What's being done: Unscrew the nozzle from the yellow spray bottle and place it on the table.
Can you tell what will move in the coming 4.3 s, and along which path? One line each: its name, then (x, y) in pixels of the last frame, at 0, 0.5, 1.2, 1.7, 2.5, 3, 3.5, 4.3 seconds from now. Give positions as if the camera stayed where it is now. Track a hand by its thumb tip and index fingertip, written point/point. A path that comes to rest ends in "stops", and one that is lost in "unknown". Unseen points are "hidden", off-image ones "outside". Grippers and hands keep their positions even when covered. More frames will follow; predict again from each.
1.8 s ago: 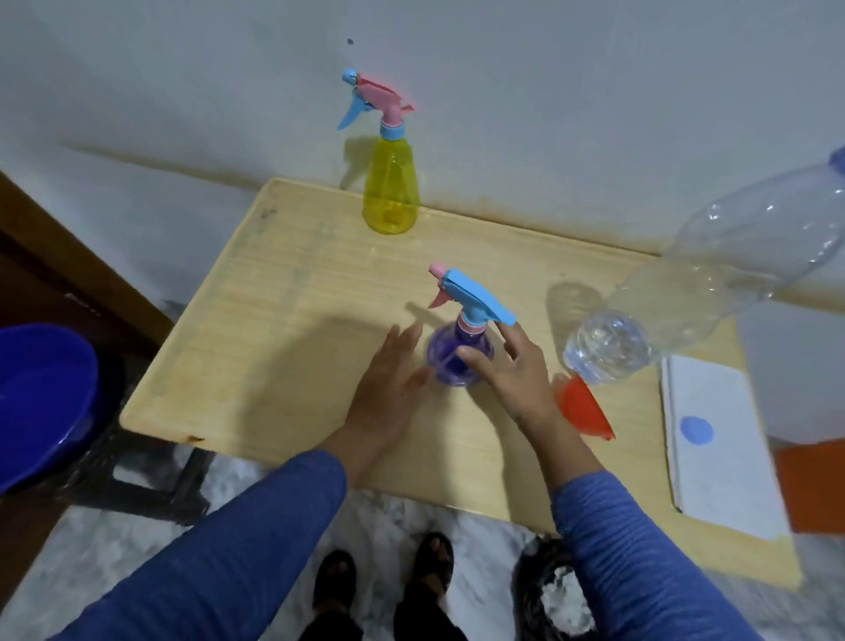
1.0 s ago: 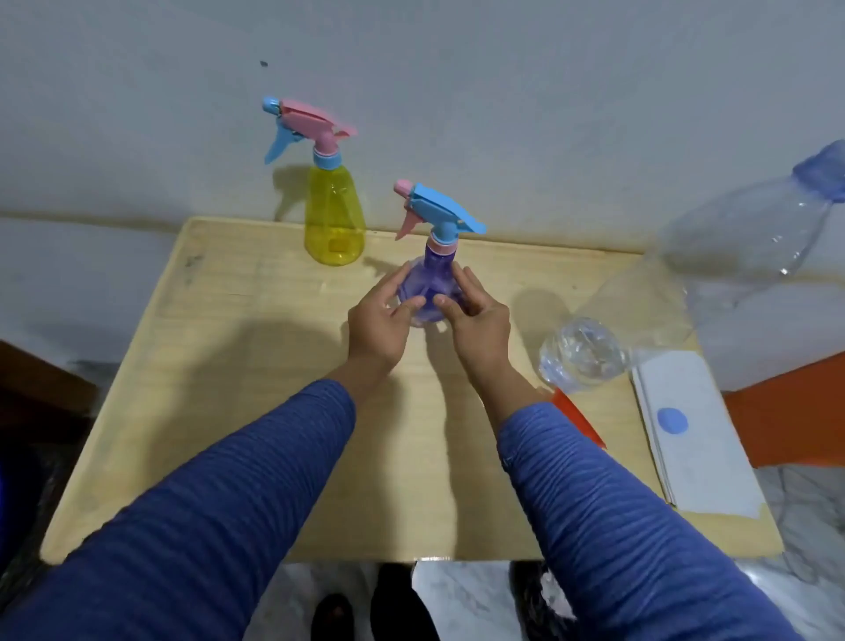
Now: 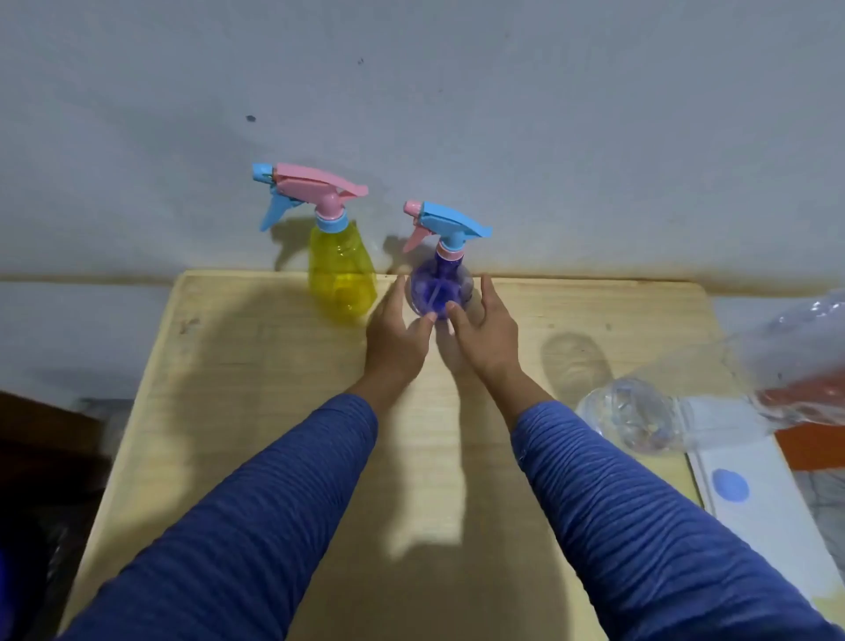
yellow spray bottle: (341, 272) (337, 271) (367, 322) (482, 436) (483, 443) (483, 445) (483, 439) (488, 440)
pink spray nozzle with blue trigger: (313, 189) (313, 189) (348, 243) (507, 389) (540, 436) (562, 438) (558, 435) (565, 427)
left hand: (431, 314)/(406, 278) (325, 299)/(298, 270) (357, 345)/(327, 295) (489, 475)/(451, 411) (517, 484)/(468, 420) stops
right hand: (452, 303)/(483, 274) (359, 300)/(384, 272) (355, 337)/(392, 287) (494, 466)/(524, 405) (504, 444)/(545, 364) (507, 449)/(524, 361) (532, 449)/(523, 351) (537, 439)/(520, 360)

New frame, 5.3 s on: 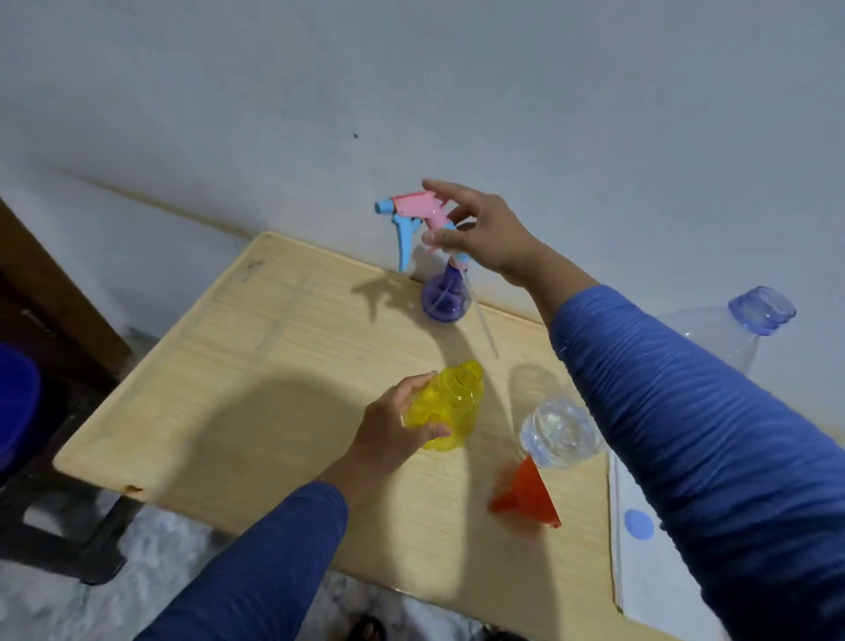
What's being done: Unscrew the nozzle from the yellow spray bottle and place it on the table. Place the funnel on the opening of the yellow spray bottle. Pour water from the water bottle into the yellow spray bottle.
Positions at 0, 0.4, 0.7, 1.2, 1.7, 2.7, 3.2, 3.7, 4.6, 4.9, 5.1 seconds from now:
pink spray nozzle with blue trigger: (419, 210) (385, 311) (375, 328) stops
red funnel: (527, 496) (527, 496) (527, 496) (527, 496) (527, 496) (545, 354) (477, 342) (480, 351) stops
clear plastic water bottle: (687, 350) (687, 350) (687, 350) (687, 350) (687, 350) (687, 350) (687, 350) (687, 350) (613, 392) (689, 424) (700, 443)
right hand: (425, 238)/(423, 185) (393, 324)/(388, 295) (379, 337)/(374, 310) (418, 306)/(418, 294) (516, 422)/(527, 408) (554, 374)/(568, 356) (479, 373)/(482, 357) (608, 410)/(741, 415) (587, 402)/(621, 278) (644, 449)/(598, 316) (653, 455)/(593, 327)

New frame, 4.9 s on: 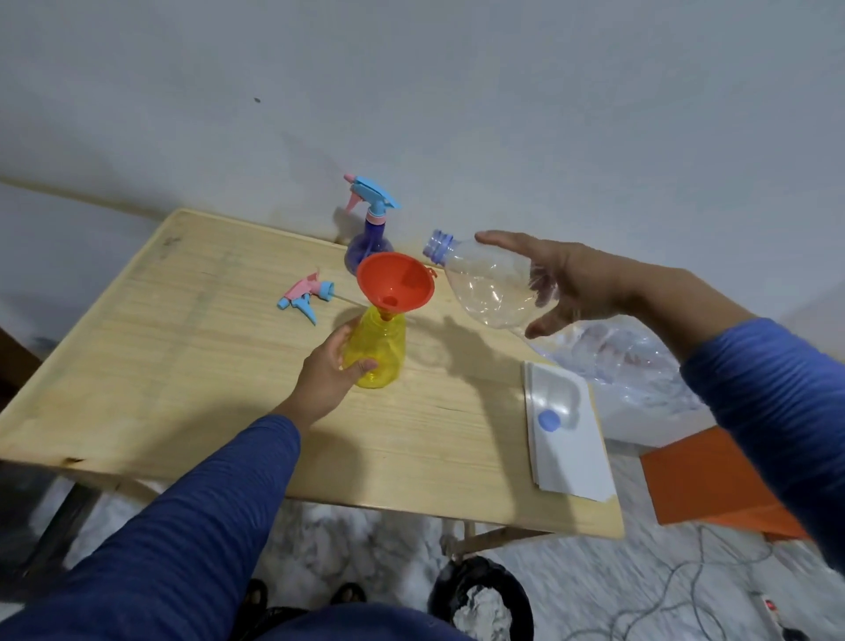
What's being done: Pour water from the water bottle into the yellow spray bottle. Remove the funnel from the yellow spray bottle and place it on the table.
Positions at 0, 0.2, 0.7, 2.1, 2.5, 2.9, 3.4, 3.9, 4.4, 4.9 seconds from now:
red funnel: (395, 284) (395, 284) (395, 284) (395, 284) (395, 284) (395, 284) (395, 284) (402, 274) (405, 272) (434, 253)
clear plastic water bottle: (554, 311) (564, 324) (559, 322) (565, 322) (527, 307) (540, 296) (551, 296) stops
right hand: (526, 337)/(478, 233) (533, 341)/(476, 243) (537, 342)/(466, 252) (530, 344)/(476, 247) (504, 316)/(565, 222) (509, 307)/(612, 260) (420, 331)/(465, 294) (398, 292)/(410, 276) (400, 285)/(412, 266) (431, 264)/(438, 253)

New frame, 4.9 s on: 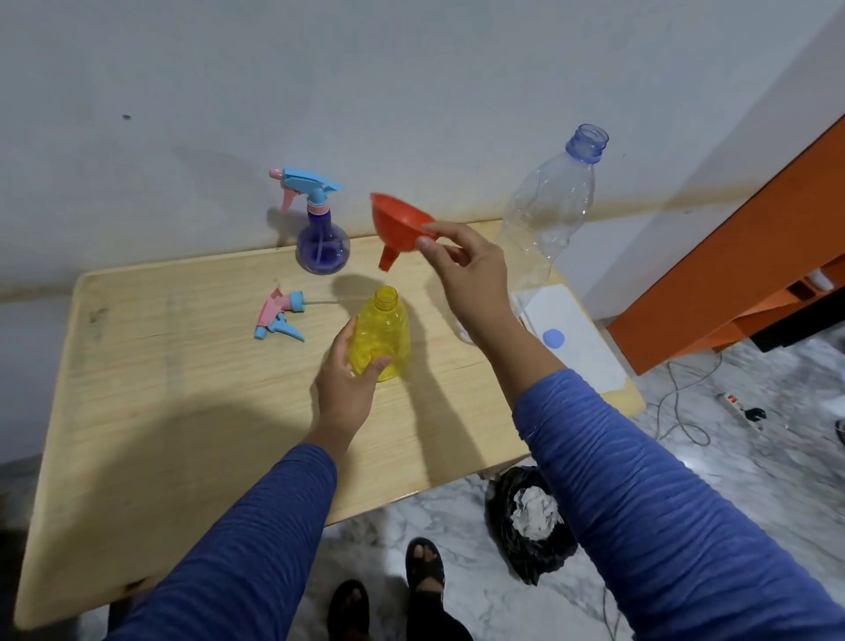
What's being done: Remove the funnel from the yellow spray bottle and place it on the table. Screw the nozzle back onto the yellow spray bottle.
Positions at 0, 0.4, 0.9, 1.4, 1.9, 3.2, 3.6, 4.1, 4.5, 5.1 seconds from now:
pink spray nozzle with blue trigger: (275, 309) (275, 309) (275, 309) (275, 309) (283, 307) (375, 171) (383, 270) (368, 271) (369, 268) (385, 268)
red funnel: (399, 225) (397, 254) (396, 276) stops
right hand: (419, 243)/(421, 228) (410, 254)/(409, 250) (410, 260)/(425, 237) (294, 291)/(273, 274) (290, 297)/(270, 280) (389, 196)/(387, 152) (386, 290)/(385, 235) (385, 301)/(374, 247) (379, 307)/(375, 240) (387, 304)/(369, 250)

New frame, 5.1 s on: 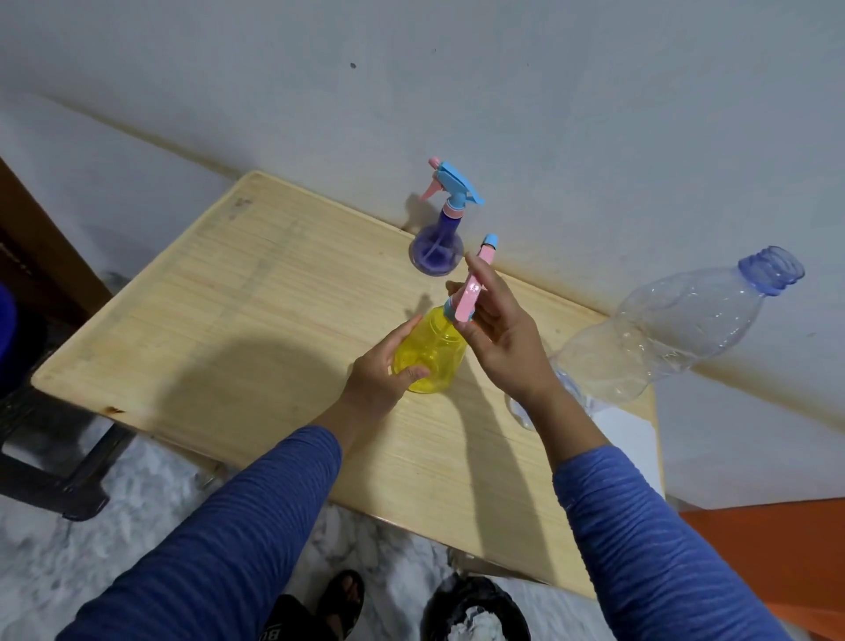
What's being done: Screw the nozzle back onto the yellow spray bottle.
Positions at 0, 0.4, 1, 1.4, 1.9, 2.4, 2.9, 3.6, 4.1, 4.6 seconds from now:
yellow spray bottle: (430, 352) (430, 351) (428, 351) (431, 352) (431, 352) (434, 353) (448, 364) (435, 396) (426, 372) (410, 351)
pink spray nozzle with blue trigger: (473, 284) (474, 288) (473, 284) (474, 287) (477, 286) (483, 288) (468, 237) (405, 281) (422, 252) (447, 274)
left hand: (429, 371)/(424, 316) (431, 371)/(425, 316) (430, 373)/(422, 317) (431, 373)/(429, 316) (434, 372)/(431, 317) (439, 373)/(434, 316) (348, 343)/(333, 320) (275, 347)/(237, 328) (274, 347)/(236, 325) (371, 360)/(364, 325)
right hand: (454, 319)/(468, 259) (453, 322)/(464, 266) (438, 322)/(463, 259) (452, 316)/(468, 261) (451, 318)/(462, 265) (439, 297)/(520, 242) (455, 229)/(448, 206) (404, 274)/(386, 277) (413, 249)/(400, 232) (438, 282)/(454, 238)

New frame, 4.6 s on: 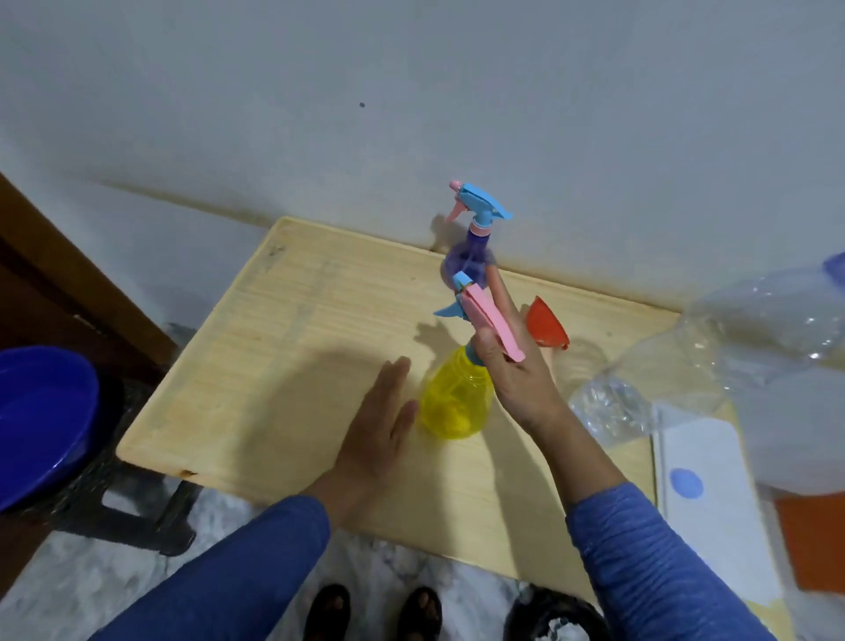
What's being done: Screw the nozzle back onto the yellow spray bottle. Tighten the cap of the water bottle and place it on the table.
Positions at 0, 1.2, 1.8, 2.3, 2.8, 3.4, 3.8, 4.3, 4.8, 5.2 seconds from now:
yellow spray bottle: (457, 395) (398, 253) (387, 226) (386, 227) (390, 234) stops
pink spray nozzle with blue trigger: (485, 316) (403, 174) (384, 153) stops
clear plastic water bottle: (713, 354) (713, 354) (713, 354) (713, 354) (713, 354) (713, 354) (713, 354) (713, 354) (713, 354) (729, 369)
blue bottle cap: (685, 482) (685, 482) (685, 482) (685, 482) (685, 482) (685, 482) (685, 482) (685, 482) (685, 482) (711, 449)
left hand: (417, 400)/(406, 361) (388, 269)/(376, 241) (378, 239)/(368, 216) (376, 241)/(368, 219) (372, 252)/(343, 228) (353, 197)/(335, 143) (472, 326)/(464, 241) (622, 450)/(622, 349) (724, 416)/(672, 307) (735, 398)/(689, 290)
right hand: (475, 321)/(486, 268) (398, 251)/(426, 222) (390, 223)/(405, 191) (387, 221)/(404, 197) (405, 261)/(420, 252) (400, 216)/(448, 168) (539, 351)/(637, 312) (726, 544)/(811, 525) (681, 495)/(684, 456) (713, 448)/(705, 424)

